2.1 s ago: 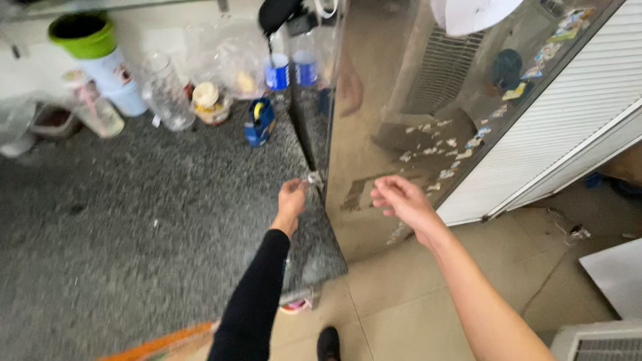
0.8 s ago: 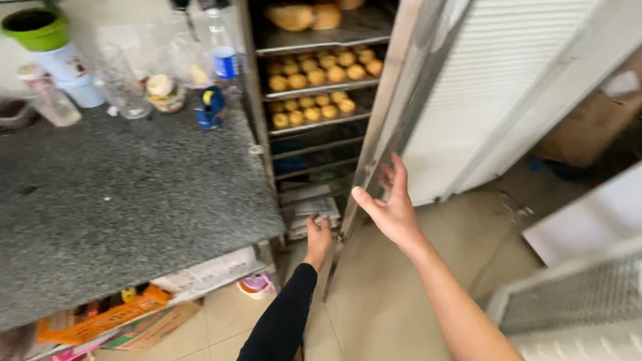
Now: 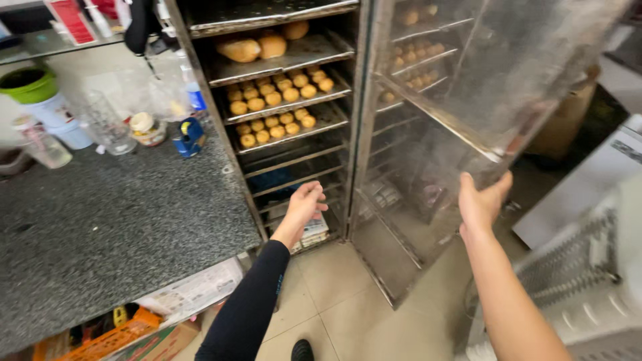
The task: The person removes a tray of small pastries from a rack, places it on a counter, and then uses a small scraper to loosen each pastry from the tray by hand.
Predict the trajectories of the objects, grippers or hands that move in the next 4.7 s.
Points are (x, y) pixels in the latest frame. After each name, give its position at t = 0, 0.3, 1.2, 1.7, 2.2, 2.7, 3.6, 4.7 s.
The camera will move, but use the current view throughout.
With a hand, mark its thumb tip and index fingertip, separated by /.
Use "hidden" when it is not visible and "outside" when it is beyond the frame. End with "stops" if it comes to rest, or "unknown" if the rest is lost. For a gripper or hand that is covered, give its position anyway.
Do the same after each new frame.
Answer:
steel cabinet door: (461, 135) (439, 121) stops
metal baking tray of pastries: (286, 128) (286, 128) (291, 146) (285, 150) (293, 164) (298, 224) outside (2, 285)
small golden pastry: hidden hidden (247, 156) (246, 179) (242, 224) (213, 298) outside outside
small golden pastry: hidden hidden (263, 150) (264, 173) (267, 216) (245, 292) outside outside
small golden pastry: hidden hidden hidden (242, 163) (240, 204) (219, 269) outside outside
small golden pastry: hidden hidden hidden (258, 158) (263, 197) (248, 264) outside outside
small golden pastry: hidden hidden hidden (238, 150) (238, 187) (224, 245) outside outside
small golden pastry: hidden hidden hidden (255, 145) (259, 181) (252, 241) outside outside
small golden pastry: hidden hidden hidden (235, 138) (237, 173) (229, 227) outside outside
small golden pastry: hidden hidden hidden (251, 133) (257, 168) (254, 224) outside outside
small golden pastry: hidden hidden hidden hidden (236, 161) (235, 210) outside outside
small golden pastry: hidden hidden hidden hidden (255, 156) (258, 207) outside outside
small golden pastry: hidden hidden hidden hidden (235, 150) (239, 196) outside outside
small golden pastry: hidden hidden hidden hidden (254, 145) (260, 192) outside outside
small golden pastry: hidden hidden hidden hidden (235, 140) (242, 183) outside outside
small golden pastry: hidden hidden hidden hidden (252, 135) (262, 180) outside outside
small golden pastry: hidden hidden hidden hidden (235, 130) (244, 171) outside outside
small golden pastry: hidden hidden hidden hidden (251, 127) (264, 170) (11, 291) outside
left hand: (319, 187)/(321, 184) (286, 166)/(288, 164) (282, 155)/(283, 161) (291, 188)/(289, 190) (295, 216)/(290, 209) (274, 296)/(270, 281) outside outside
right hand: (464, 175)/(509, 171) (386, 161)/(416, 147) (338, 137)/(337, 132) (349, 144)/(351, 140) (394, 176)/(407, 169) (395, 226)/(383, 233) (133, 350)/(147, 359) (86, 286)/(100, 285)

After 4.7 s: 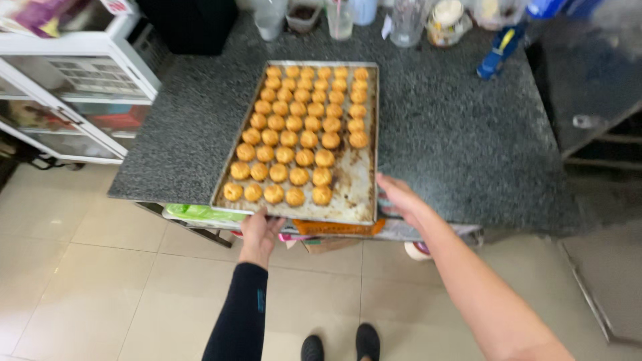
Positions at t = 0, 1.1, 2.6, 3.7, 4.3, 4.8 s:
metal baking tray of pastries: (306, 138) (288, 128) stops
orange plastic basket: (339, 227) (323, 232) (305, 242) stops
green-handled scissors: hidden hidden (270, 268) (171, 167) (166, 171) (166, 171)
yellow-handled scraper: hidden hidden (314, 260) (254, 122) (226, 122) (204, 204)
small golden pastry: (265, 153) (252, 151) stops
small golden pastry: (270, 137) (256, 134) stops
small golden pastry: (258, 121) (245, 117) stops
small golden pastry: (276, 122) (261, 118) stops
small golden pastry: (263, 107) (249, 102) stops
small golden pastry: (281, 108) hidden (264, 101) stops
small golden pastry: (268, 95) hidden (252, 87) stops
small golden pastry: (285, 95) hidden (267, 87) stops
small golden pastry: (273, 83) hidden (254, 73) stops
small golden pastry: (289, 84) hidden (270, 74) stops
left hand: (264, 208)/(261, 201) (331, 247)/(327, 238) (256, 267)/(250, 264) (167, 172)/(158, 168) (216, 150)/(196, 124) (200, 230)/(198, 207)
right hand: (378, 175)/(375, 176) (370, 238)/(367, 235) (335, 279)/(333, 281) (258, 152)/(260, 151) (237, 192)/(240, 163) (260, 210)/(262, 209)

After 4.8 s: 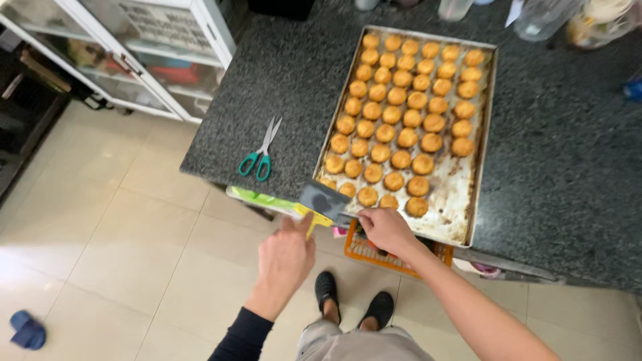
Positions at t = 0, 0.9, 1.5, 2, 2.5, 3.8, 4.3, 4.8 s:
yellow-handled scraper: (317, 212) (332, 215) (296, 211) (281, 188) (322, 202) (282, 174) (332, 172) (338, 181)
small golden pastry: (328, 185) (330, 187) (322, 186) (316, 201) stops
small golden pastry: (347, 191) (349, 192) (342, 201) (336, 209) hidden (330, 208) stops
small golden pastry: (334, 163) (334, 163) (334, 163) (334, 163) (334, 163) (319, 182) hidden hidden
small golden pastry: (353, 168) (353, 168) (353, 168) (353, 168) (353, 168) (334, 186) stops
left hand: (312, 240)/(310, 214) (332, 243)/(327, 222) (286, 231)/(287, 219) (275, 210)/(274, 190) (327, 221)/(318, 212) (281, 192)/(278, 179) (329, 186)/(324, 179) (337, 200)/(334, 191)
right hand: (360, 219)/(359, 216) (363, 223)/(362, 220) (329, 201)/(326, 173) (334, 196)/(334, 182) (356, 222)/(359, 225) (327, 187)/(325, 176) (361, 204)/(363, 206) (368, 225)/(376, 227)

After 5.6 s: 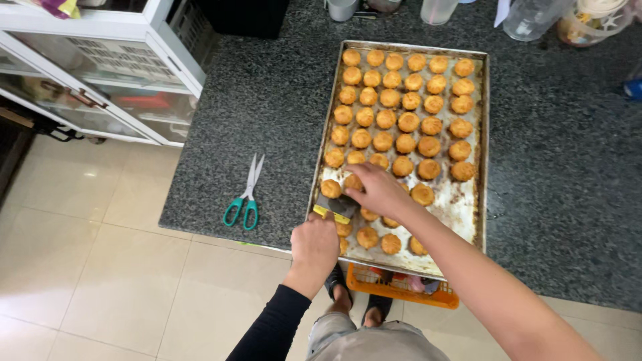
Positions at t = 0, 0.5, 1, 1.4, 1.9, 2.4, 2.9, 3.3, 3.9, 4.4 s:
yellow-handled scraper: (333, 211) (278, 219) (311, 192) (334, 195) (333, 191) (339, 182) (318, 192) (265, 161) (333, 162) (346, 156)
small golden pastry: (331, 189) (314, 186) (307, 195) stops
small golden pastry: (352, 185) (341, 189) (329, 195) stops
small golden pastry: (334, 157) (334, 157) (334, 157) (334, 157) (334, 157) (334, 155) (324, 168) (317, 174) hidden hidden
small golden pastry: (356, 158) (356, 158) (356, 158) (356, 158) (356, 158) (356, 156) (344, 171) (334, 182) (332, 175) (332, 175)
left hand: (327, 230)/(326, 219) (261, 232)/(264, 231) (306, 214)/(305, 193) (329, 213)/(325, 204) (331, 215)/(326, 201) (338, 204)/(334, 185) (310, 205)/(309, 202) (259, 183)/(261, 166) (329, 186)/(328, 177) (343, 182)/(339, 162)
right hand: (349, 192)/(348, 172) (318, 203)/(310, 178) (357, 187)/(356, 182) (371, 193)/(372, 187) (353, 210)/(358, 197) (366, 197)/(368, 189) (332, 180)/(327, 158) (331, 179)/(323, 162) (372, 161)/(376, 148) (368, 163)/(375, 150)

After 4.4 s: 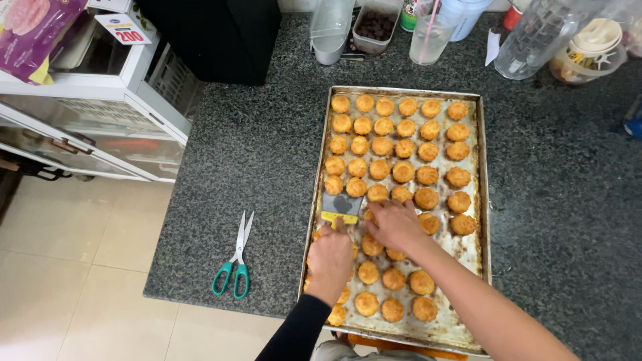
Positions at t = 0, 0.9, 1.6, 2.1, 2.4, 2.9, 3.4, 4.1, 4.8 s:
yellow-handled scraper: (340, 213) (266, 246) (321, 202) (326, 193) (316, 202) (245, 200) (318, 178) (321, 171) (266, 194)
small golden pastry: (334, 185) (300, 209) hidden hidden hidden (277, 203) stops
small golden pastry: (356, 188) hidden (308, 215) stops
small golden pastry: (335, 165) (335, 165) (335, 165) (320, 166) (315, 173) (309, 196) hidden hidden (302, 196)
small golden pastry: (357, 167) (357, 167) (357, 167) (341, 166) (330, 174) (323, 201) (307, 194) stops
small golden pastry: (338, 145) (338, 145) (338, 145) (338, 145) (338, 145) (338, 145) (338, 145) (312, 140) (278, 154)
small golden pastry: (359, 145) (359, 145) (359, 145) (359, 145) (359, 145) (359, 145) (359, 145) (336, 147) (322, 167)
left hand: (339, 243)/(333, 220) (249, 266)/(257, 253) (315, 223)/(315, 208) (325, 216)/(321, 196) (311, 223)/(310, 205) (243, 225)/(240, 203) (312, 197)/(311, 183) (319, 193)/(317, 175) (252, 212)/(257, 201)
right hand: (365, 225)/(371, 207) (312, 223)/(301, 200) (360, 212)/(361, 189) (357, 207)/(358, 187) (324, 189)/(319, 160) (314, 201)/(314, 187) (358, 188)/(358, 168) (339, 162)/(340, 142) (311, 177)/(302, 150)

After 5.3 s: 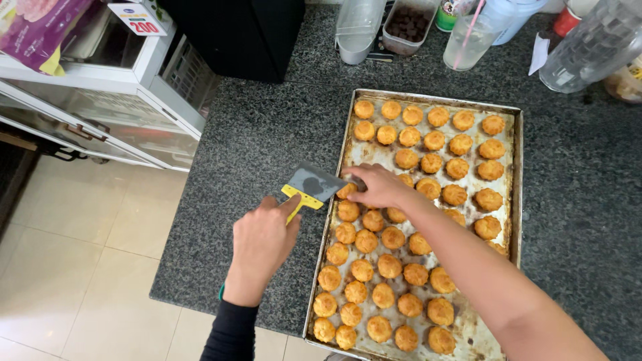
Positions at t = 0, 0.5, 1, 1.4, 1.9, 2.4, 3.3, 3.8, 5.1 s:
yellow-handled scraper: (306, 193) (316, 185) (379, 167) (372, 163) (355, 169) (295, 183) (383, 138) (382, 147) outside
small golden pastry: (374, 191) (374, 200) (378, 224) stops
small golden pastry: (364, 130) (364, 130) (364, 130) (368, 133) (356, 143) (354, 167) (381, 176) (397, 181) (397, 181)
small golden pastry: (386, 134) (386, 134) (386, 134) (390, 138) (375, 148) hidden hidden hidden (484, 290)
left hand: (297, 216)/(297, 197) (309, 209)/(308, 188) (375, 185)/(373, 172) (371, 183)/(367, 170) (354, 189)/(349, 176) (291, 200)/(287, 192) (384, 160)/(380, 149) (376, 160)/(371, 159) outside
right hand: (349, 200)/(344, 174) (366, 182)/(358, 175) (405, 196)/(400, 185) (405, 189)/(399, 180) (362, 154)/(359, 123) (351, 179)/(345, 154) (409, 183)/(410, 164) (418, 167)/(415, 152) outside

